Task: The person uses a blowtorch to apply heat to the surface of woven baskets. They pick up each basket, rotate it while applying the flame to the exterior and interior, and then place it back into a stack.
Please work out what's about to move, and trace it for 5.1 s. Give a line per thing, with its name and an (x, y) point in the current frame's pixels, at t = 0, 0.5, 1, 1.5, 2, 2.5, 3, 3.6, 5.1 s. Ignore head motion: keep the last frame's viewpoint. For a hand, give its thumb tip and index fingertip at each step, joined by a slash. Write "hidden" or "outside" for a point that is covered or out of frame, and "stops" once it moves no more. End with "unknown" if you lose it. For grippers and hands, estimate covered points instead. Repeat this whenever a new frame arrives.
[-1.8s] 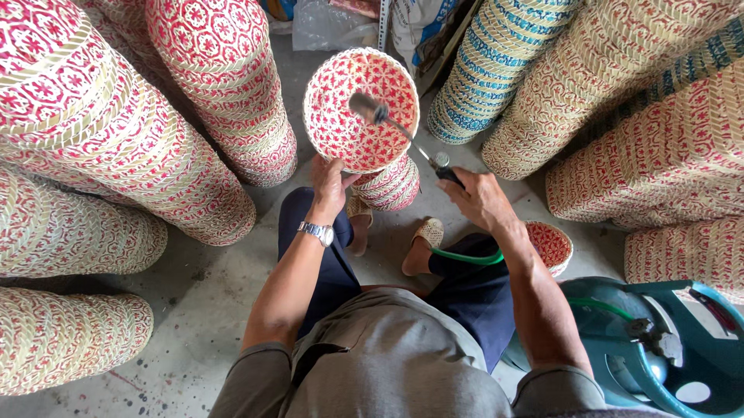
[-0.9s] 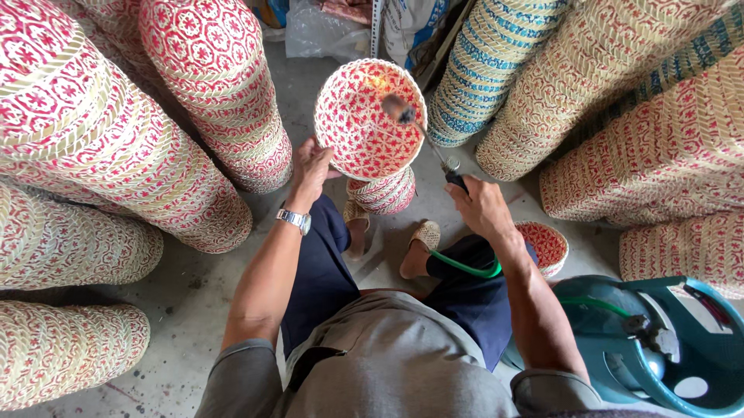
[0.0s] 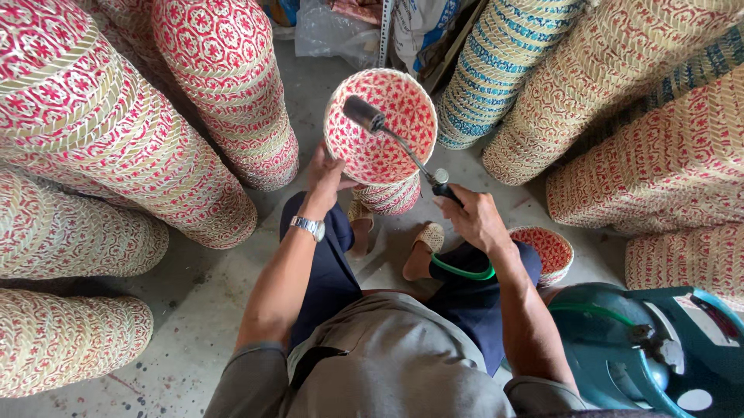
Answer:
gas blowtorch with green hose: (402, 146) (483, 93) (461, 98) (432, 181) (451, 124) (455, 133) (438, 146) (426, 154) hidden
red patterned woven basket: (380, 127) (405, 148) (407, 185) (345, 110) (347, 127) (319, 120) (314, 114) (342, 110) (232, 18)
left hand: (343, 160)/(333, 139) (384, 199)/(369, 183) (360, 160)/(356, 159) (326, 152)/(309, 137) (335, 175)/(334, 159) (273, 123)/(266, 109) (288, 85)/(288, 65) (311, 98)/(310, 81) (196, 41)/(173, 34)
right hand: (441, 198)/(446, 199) (459, 161)/(473, 167) (472, 162)/(483, 162) (459, 220)/(469, 220) (462, 187)/(465, 195) (482, 192)/(484, 207) (481, 199)/(487, 214) (468, 201)/(475, 216) (396, 169)/(395, 182)

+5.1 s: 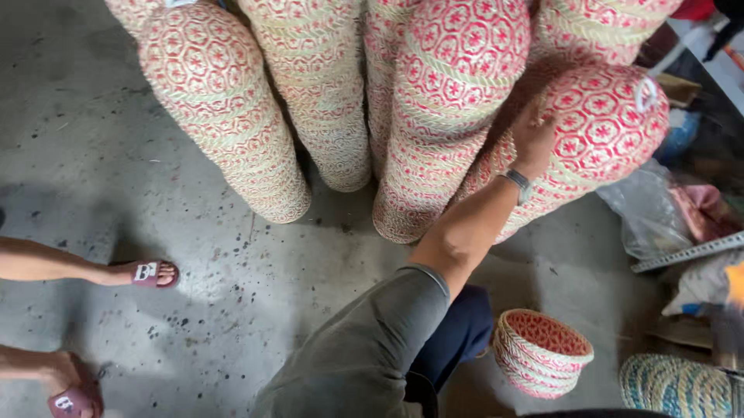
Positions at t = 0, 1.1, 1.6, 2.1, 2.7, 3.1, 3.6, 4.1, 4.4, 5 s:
gas blowtorch with green hose: hidden hidden (686, 407) (683, 416) (643, 392) (677, 414) (665, 394) (637, 399) (655, 404) (622, 387)
red patterned woven basket: (604, 122) (596, 140) stops
red patterned woven basket: (544, 343) (544, 343) (544, 343) (559, 315) (553, 324) (594, 329) (569, 337) (574, 299) (580, 278) (561, 238)
red patterned woven basket: hidden hidden hidden hidden (561, 351) (596, 353) (599, 380) (526, 368) stops
left hand: (558, 110)/(549, 91) (226, 56)/(161, 35) (386, 175)/(385, 151) (530, 337)/(551, 308) (538, 343)/(532, 337) (563, 315)/(565, 309) (556, 375)/(558, 376) (543, 329)/(544, 326) (545, 247)/(544, 253) (531, 173)/(512, 184)
right hand: (592, 353)/(576, 358) (575, 342)/(560, 356) outside outside (593, 417)/outside outside (572, 376)/(587, 416) (574, 397)/outside outside outside

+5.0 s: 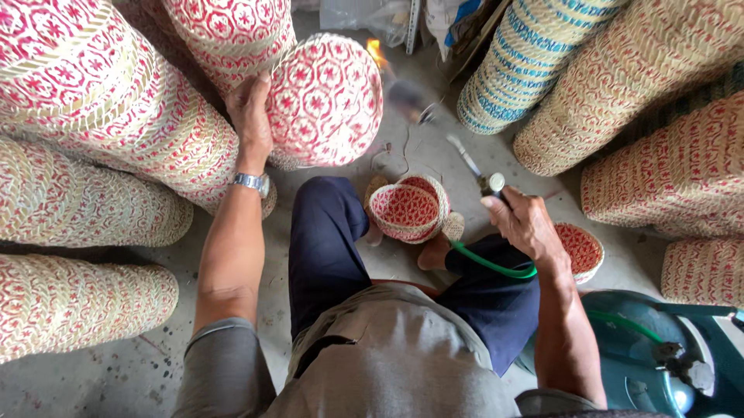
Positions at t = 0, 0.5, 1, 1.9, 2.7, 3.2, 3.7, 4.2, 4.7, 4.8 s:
gas blowtorch with green hose: (458, 149) (456, 140) (448, 164) (477, 124) (454, 162) (492, 135) (480, 139) (466, 149) (489, 138) (492, 125)
red patterned woven basket: (323, 101) (313, 89) (312, 74) (335, 96) (344, 65) (349, 72) (349, 76) (356, 76) (354, 79) (364, 88)
left hand: (262, 76)/(262, 99) (235, 80)/(255, 67) (247, 88)/(268, 68) (290, 46)/(286, 72) (285, 83)/(301, 68) (279, 62)/(288, 54) (299, 64)/(304, 64) (306, 64)/(310, 69) (292, 78)/(301, 66) (312, 85)/(321, 77)
right hand: (482, 202)/(494, 210) (484, 202)/(496, 211) (482, 216)/(494, 228) (513, 177)/(525, 196) (492, 199)/(507, 212) (523, 182)/(530, 207) (517, 191)/(527, 208) (511, 191)/(528, 205) (524, 184)/(534, 207) (527, 172)/(537, 194)

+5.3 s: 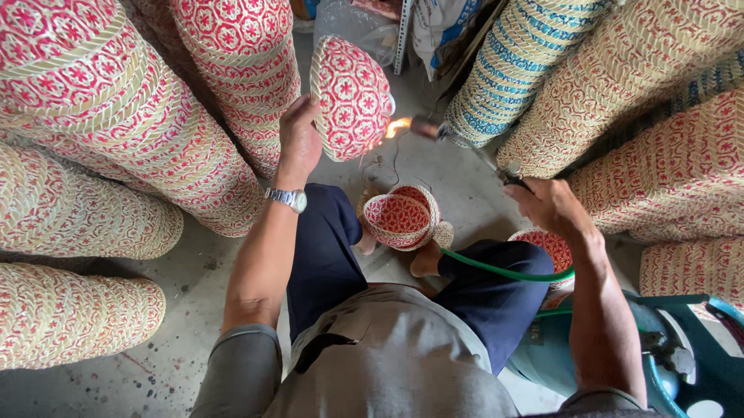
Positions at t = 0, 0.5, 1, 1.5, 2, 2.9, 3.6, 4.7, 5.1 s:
gas blowtorch with green hose: (474, 152) (471, 136) (443, 113) (490, 96) (470, 115) (420, 172) (440, 120) (395, 163) (447, 171)
red patterned woven basket: (351, 99) (331, 74) (378, 114) (416, 160) (409, 193) (323, 95) (364, 121) (380, 115) (364, 122)
left hand: (319, 100)/(326, 98) (345, 143)/(352, 132) (380, 181)/(383, 169) (438, 216)/(430, 177) (371, 167)/(365, 167) (313, 150)/(292, 134) (346, 165)/(335, 153) (354, 157)/(340, 140) (342, 160)/(330, 144)
right hand: (507, 193)/(516, 202) (501, 188)/(508, 198) (472, 166)/(478, 175) (467, 161)/(483, 166) (476, 176)/(488, 178) (448, 220)/(457, 216) (463, 174)/(475, 175) (425, 205)/(435, 202) (464, 212)/(474, 220)

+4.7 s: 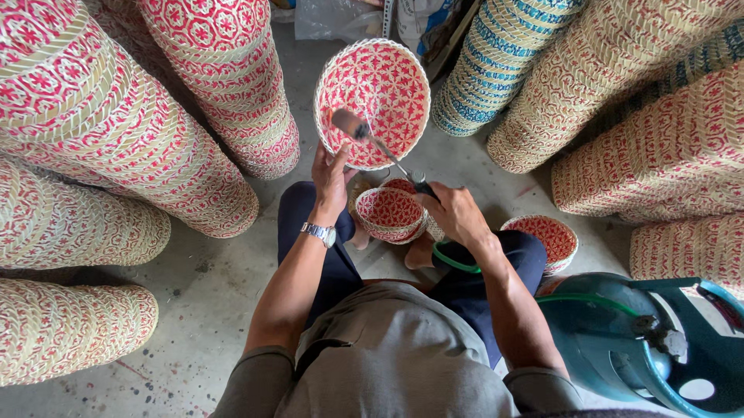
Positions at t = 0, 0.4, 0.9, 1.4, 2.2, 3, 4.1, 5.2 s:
gas blowtorch with green hose: (388, 154) (442, 162) (431, 165) (413, 123) (476, 121) (455, 123) (444, 132) (451, 134)
red patterned woven basket: (372, 104) (355, 112) (350, 110) (366, 127) (385, 168) outside (197, 23) hidden
left hand: (346, 149)/(331, 131) (333, 152)/(321, 136) (326, 151)/(316, 134) (339, 169)/(338, 156) (393, 218)/(395, 215) (165, 27)/(124, 37) (205, 28)/(171, 9) (406, 251)/(405, 249)
right hand: (420, 197)/(430, 194) (459, 204)/(470, 212) (456, 206)/(464, 212) (432, 182)/(439, 184) (467, 170)/(470, 187) (454, 182)/(457, 198) (449, 187)/(454, 202) (454, 181)/(458, 190)

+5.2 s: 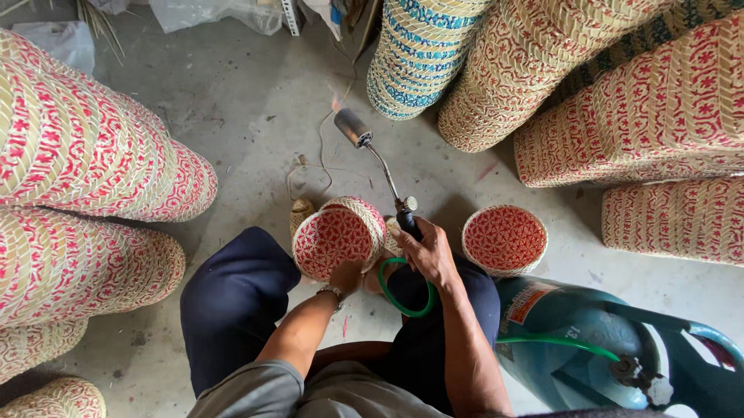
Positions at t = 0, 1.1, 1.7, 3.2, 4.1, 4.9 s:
gas blowtorch with green hose: (384, 171) (345, 238) (337, 262) (346, 235) (324, 246) (302, 253)
red patterned woven basket: (332, 243) (164, 231) (104, 243) (135, 240) (175, 198) (177, 203)
left hand: (366, 272)/(365, 268) (115, 214)/(129, 237) outside/(24, 204) (57, 180)/(71, 212) (139, 198)/(161, 177) (154, 206)/(169, 180)
right hand: (394, 232)/(401, 240) (404, 302)/(418, 314) (397, 323)/(415, 333) (405, 300)/(421, 316) (381, 306)/(401, 317) (364, 316)/(382, 314)

